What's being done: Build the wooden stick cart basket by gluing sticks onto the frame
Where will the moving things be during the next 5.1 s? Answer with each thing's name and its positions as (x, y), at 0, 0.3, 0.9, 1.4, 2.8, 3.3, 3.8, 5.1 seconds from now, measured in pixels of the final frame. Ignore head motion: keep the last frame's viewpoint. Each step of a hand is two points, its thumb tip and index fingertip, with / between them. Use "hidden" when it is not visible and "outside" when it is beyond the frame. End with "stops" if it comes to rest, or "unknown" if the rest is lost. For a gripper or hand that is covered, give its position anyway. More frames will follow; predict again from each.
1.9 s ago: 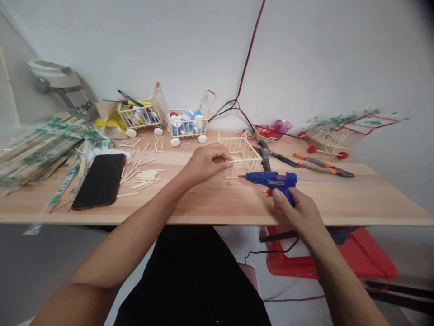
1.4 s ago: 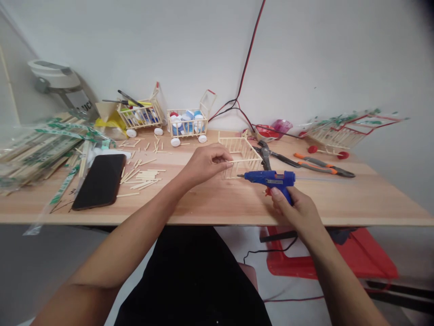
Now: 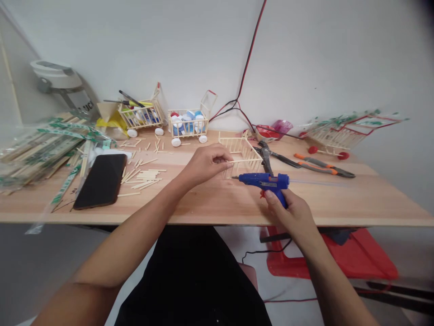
blue hot glue gun: (268, 183) (267, 183) (266, 184) (267, 185) (319, 168) (312, 167) (311, 171) (312, 171)
right hand: (265, 192)/(263, 195) (265, 191)/(263, 196) (264, 193)/(262, 196) (265, 194)/(263, 195) (318, 176)/(324, 164) (311, 173)/(316, 161) (315, 180)/(322, 164) (244, 176)/(243, 172)

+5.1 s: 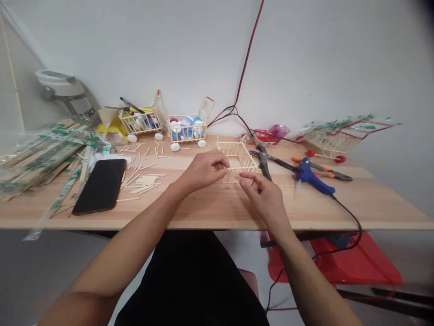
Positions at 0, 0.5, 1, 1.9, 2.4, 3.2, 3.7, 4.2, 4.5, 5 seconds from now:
left hand: (224, 170)/(228, 170) (223, 170)/(228, 170) (223, 170)/(228, 170) (223, 169)/(228, 169) (219, 168)/(225, 169) (213, 168)/(223, 168) (217, 171)/(225, 168) (220, 163)/(223, 162) (192, 148)/(182, 166) (158, 176)/(162, 176)
right hand: (242, 180)/(241, 176) (234, 175)/(233, 175) (235, 176)/(234, 177) (238, 176)/(237, 175) (265, 171)/(261, 171) (262, 175)/(257, 176) (262, 175)/(257, 176) (262, 175)/(257, 176) (262, 174)/(258, 175) (259, 176)/(255, 178)

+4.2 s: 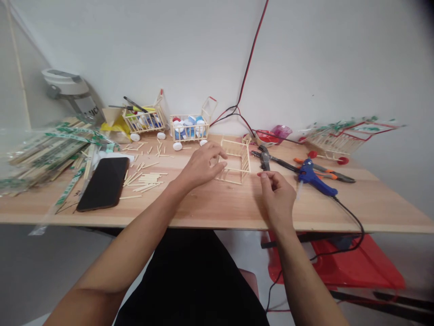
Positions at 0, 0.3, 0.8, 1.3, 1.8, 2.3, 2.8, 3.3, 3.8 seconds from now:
short wooden stick: hidden hidden hidden (173, 161) (230, 190) (240, 180) (233, 176) stops
left hand: (222, 163)/(226, 162) (195, 147)/(185, 165) (161, 174)/(164, 175) (171, 163)/(174, 163) (237, 185)/(231, 182) (214, 157)/(218, 151) (210, 167)/(221, 160) stops
right hand: (264, 175)/(259, 176) (265, 174)/(260, 175) (261, 176)/(257, 178) (261, 176)/(257, 178) (236, 191)/(232, 188) (241, 180)/(240, 183) (234, 178)/(234, 179) stops

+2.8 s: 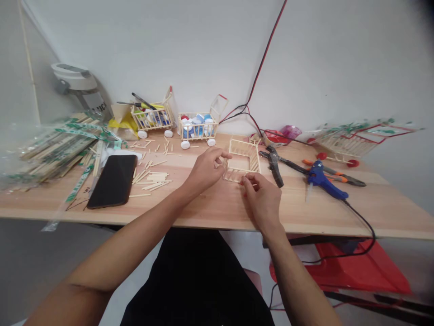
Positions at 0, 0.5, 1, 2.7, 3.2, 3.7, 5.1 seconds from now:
blue hot glue gun: (321, 179) (321, 179) (321, 179) (337, 196) (305, 199) (299, 197) (302, 199)
left hand: (220, 167)/(231, 160) (221, 168)/(232, 162) (222, 166)/(231, 161) (242, 183)/(241, 184) stops
right hand: (244, 178)/(243, 180) (244, 177)/(242, 179) (244, 179)/(243, 181) (324, 204)/(307, 201) (295, 211)/(281, 214) (289, 211)/(279, 216) (291, 212)/(291, 231)

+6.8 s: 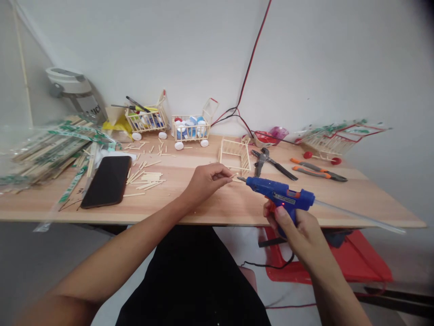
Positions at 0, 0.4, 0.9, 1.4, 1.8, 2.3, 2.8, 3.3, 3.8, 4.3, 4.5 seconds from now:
blue hot glue gun: (283, 196) (304, 196) (276, 190) (322, 180) (322, 183) stops
short wooden stick: (233, 175) (231, 177) (216, 157) (226, 165) (229, 170) (236, 181) (237, 184) (240, 182) (243, 180) (243, 177) (243, 175)
left hand: (233, 180)/(233, 180) (231, 181)/(230, 181) (221, 160)/(215, 160) (228, 167)/(223, 166) (232, 175)/(227, 171) (238, 185)/(232, 183) (238, 188)/(236, 189) (238, 187)/(237, 185) (221, 164)/(230, 160) (220, 167)/(227, 165) (220, 165)/(224, 167)
right hand: (275, 206)/(266, 211) (282, 204)/(275, 197) (281, 197)/(275, 182) (323, 186)/(325, 173) (324, 190)/(329, 175) (272, 188)/(267, 189) (239, 186)/(236, 186) (241, 185)/(240, 186) (245, 181)/(245, 182) (245, 178)/(244, 179) (247, 175)/(245, 177)

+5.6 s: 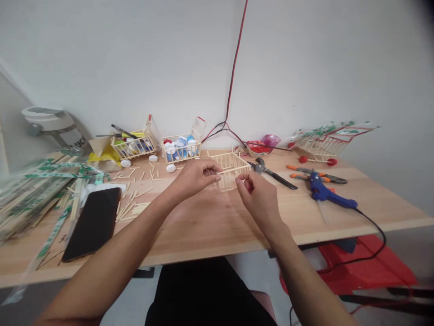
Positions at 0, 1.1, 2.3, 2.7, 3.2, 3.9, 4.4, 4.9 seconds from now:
short wooden stick: (237, 179) (234, 179) (232, 180) (230, 181) stops
right hand: (239, 181)/(239, 184) (237, 179)/(237, 182) (234, 178)/(233, 180) (232, 179)/(230, 180) (230, 183)/(231, 188) (232, 184)/(232, 189) (230, 185)/(230, 188) (230, 187)/(231, 194)

